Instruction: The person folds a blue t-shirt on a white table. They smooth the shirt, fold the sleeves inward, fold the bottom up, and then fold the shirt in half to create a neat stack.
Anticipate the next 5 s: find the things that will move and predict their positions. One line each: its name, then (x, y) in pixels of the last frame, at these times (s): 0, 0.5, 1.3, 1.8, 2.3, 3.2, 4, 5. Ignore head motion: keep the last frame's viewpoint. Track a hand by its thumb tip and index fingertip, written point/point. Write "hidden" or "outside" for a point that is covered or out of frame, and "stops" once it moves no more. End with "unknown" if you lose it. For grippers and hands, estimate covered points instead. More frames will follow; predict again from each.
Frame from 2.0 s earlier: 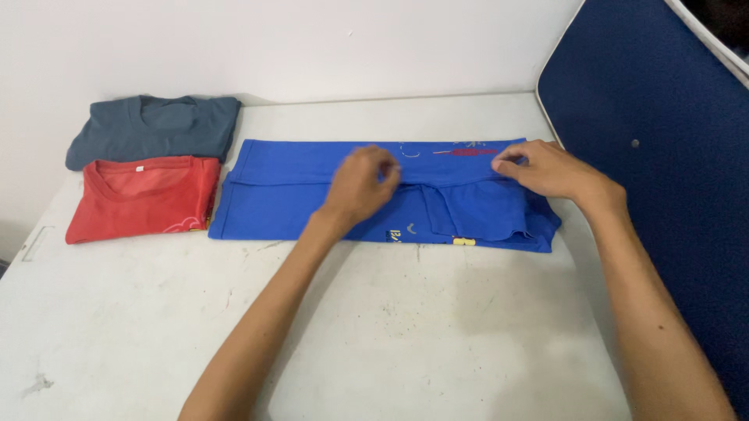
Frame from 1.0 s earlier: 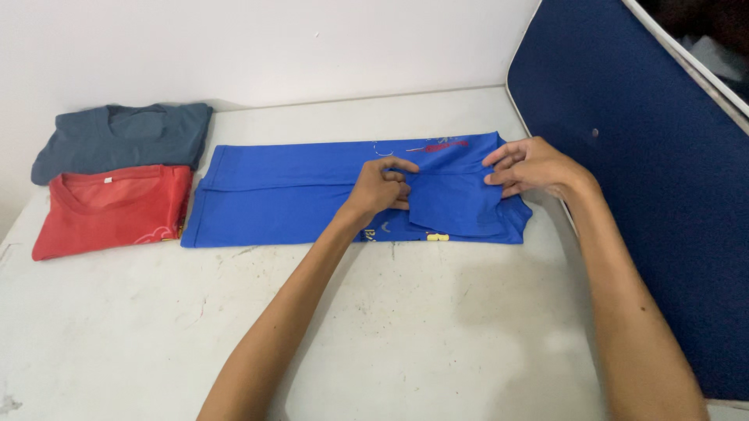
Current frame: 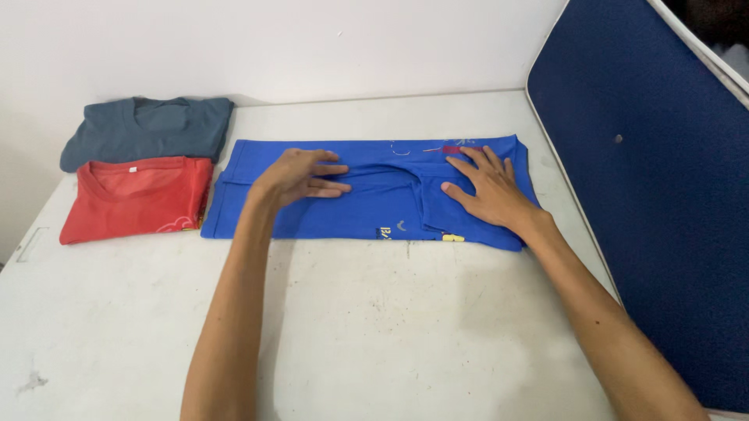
blue t-shirt: (370, 191) (382, 189) (382, 189) (377, 191) (381, 192) (382, 185) stops
left hand: (327, 154)/(331, 157) (232, 164)/(219, 160) (232, 157)/(225, 137) (382, 186)/(390, 157) (338, 165)/(331, 147) (330, 158)/(294, 131) (372, 164)/(356, 134) (401, 172)/(392, 151)
right hand: (445, 190)/(449, 160) (427, 195)/(430, 182) (433, 195)/(431, 176) (451, 175)/(451, 157) (468, 166)/(470, 147) (463, 158)/(481, 134) (445, 150)/(444, 139) (479, 158)/(494, 133)

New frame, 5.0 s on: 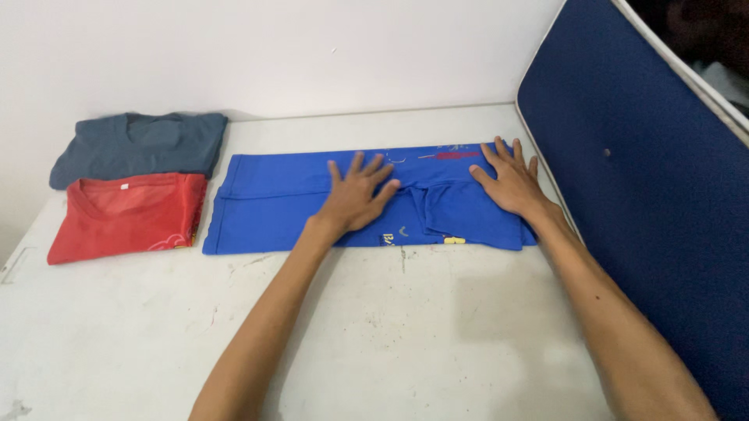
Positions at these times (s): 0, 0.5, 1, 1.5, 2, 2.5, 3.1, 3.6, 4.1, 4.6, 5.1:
left hand: (396, 185)/(387, 164) (446, 213)/(447, 186) (429, 238)/(434, 223) (420, 229)/(432, 219) (423, 226)/(439, 222) (449, 191)/(448, 182) (434, 157)/(428, 153) (424, 174)/(439, 156) (428, 184)/(435, 147) (435, 168)/(435, 153) (430, 172)/(431, 154)
right hand: (472, 170)/(486, 146) (468, 189)/(473, 164) (480, 182)/(492, 158) (482, 184)/(493, 159) (482, 185)/(494, 160) (482, 163)/(485, 169) (502, 172)/(511, 145) (499, 167)/(493, 157) (501, 172)/(493, 146) (499, 167)/(493, 137) (502, 165)/(496, 150)

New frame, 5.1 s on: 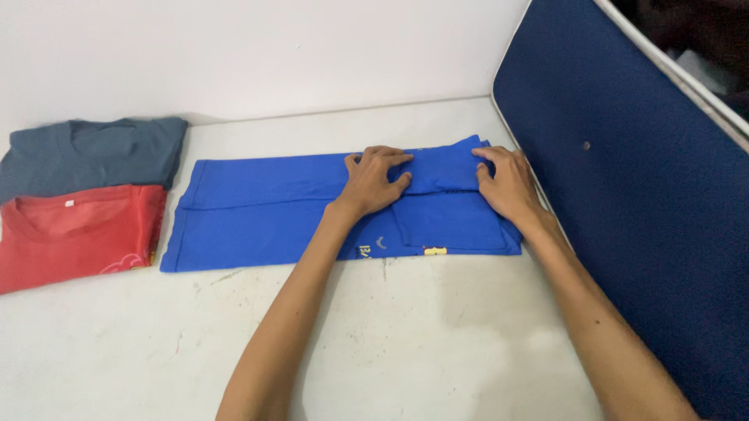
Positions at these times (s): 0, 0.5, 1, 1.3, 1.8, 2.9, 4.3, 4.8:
left hand: (407, 179)/(408, 159) (416, 177)/(409, 155) (416, 182)/(413, 158) (410, 188)/(411, 159) (422, 186)/(412, 156) (435, 196)/(410, 156) (404, 189)/(401, 157) (303, 195)/(290, 168)
right hand: (481, 169)/(475, 152) (483, 164)/(476, 147) (484, 181)/(486, 159) (491, 178)/(489, 158) (486, 176)/(484, 159) (459, 178)/(465, 154) (427, 189)/(430, 163) (422, 196)/(427, 167)

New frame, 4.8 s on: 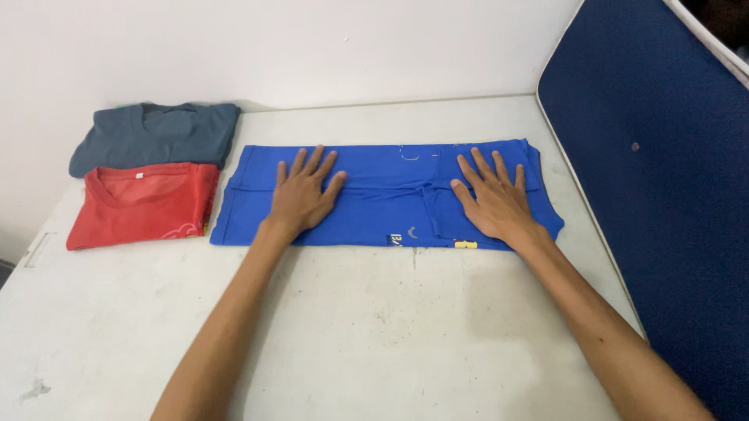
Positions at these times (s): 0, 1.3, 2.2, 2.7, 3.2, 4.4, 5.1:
blue t-shirt: (386, 195) (407, 193) (405, 199) (409, 195) (410, 196) (408, 197) (400, 195)
left hand: (341, 176)/(330, 151) (295, 175)/(280, 155) (274, 184)/(239, 180) (260, 179)/(242, 178) (275, 188)/(249, 186) (263, 174)/(264, 147) (251, 175)/(259, 159)
right hand: (455, 184)/(462, 156) (463, 187)/(480, 157) (464, 190)/(481, 158) (467, 192)/(484, 159) (468, 191)/(485, 159) (468, 191)/(484, 160) (479, 174)/(491, 156)

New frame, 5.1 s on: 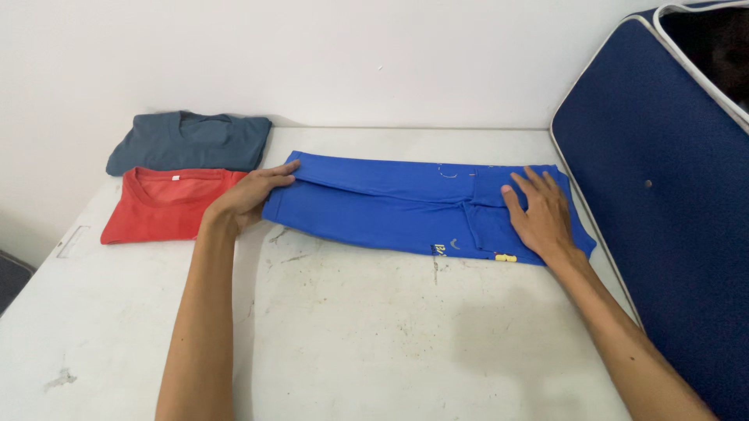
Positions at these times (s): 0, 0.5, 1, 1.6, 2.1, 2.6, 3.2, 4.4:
blue t-shirt: (426, 208) (396, 209) (427, 210) (448, 211) (444, 214) (446, 215) (452, 214) (452, 211)
left hand: (290, 178)/(297, 165) (319, 154)/(317, 118) (416, 183)/(417, 138) (423, 158)/(426, 155) (389, 174)/(376, 154) (397, 189)/(387, 167) (419, 186)/(402, 167) (414, 189)/(397, 166)
right hand: (503, 195)/(514, 178) (441, 212)/(453, 189) (491, 171)/(470, 176) (495, 185)/(498, 163) (482, 199)/(484, 169) (498, 214)/(497, 178) (504, 218)/(511, 179) (463, 220)/(485, 189)

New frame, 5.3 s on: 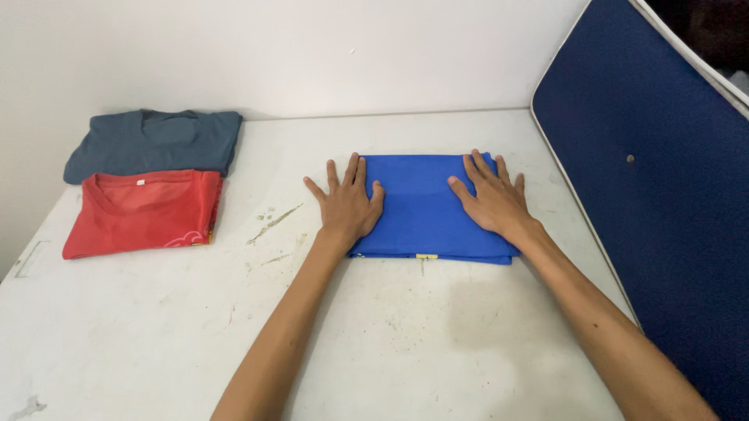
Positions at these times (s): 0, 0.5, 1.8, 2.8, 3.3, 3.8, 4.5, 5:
blue t-shirt: (431, 207) (437, 204) (428, 203) (430, 189) (430, 176) (432, 171) (431, 170) (427, 180)
left hand: (378, 185)/(358, 159) (389, 187)/(371, 164) (385, 178)/(361, 158) (422, 204)/(410, 168) (419, 162)/(416, 133) (416, 144)/(413, 118) (427, 150)/(413, 124) (389, 184)/(372, 155)
right hand: (450, 183)/(467, 159) (422, 196)/(424, 168) (427, 160)/(445, 137) (443, 179)/(446, 156) (438, 156)/(438, 134) (435, 141)/(442, 119) (445, 141)/(454, 118) (439, 166)/(447, 144)

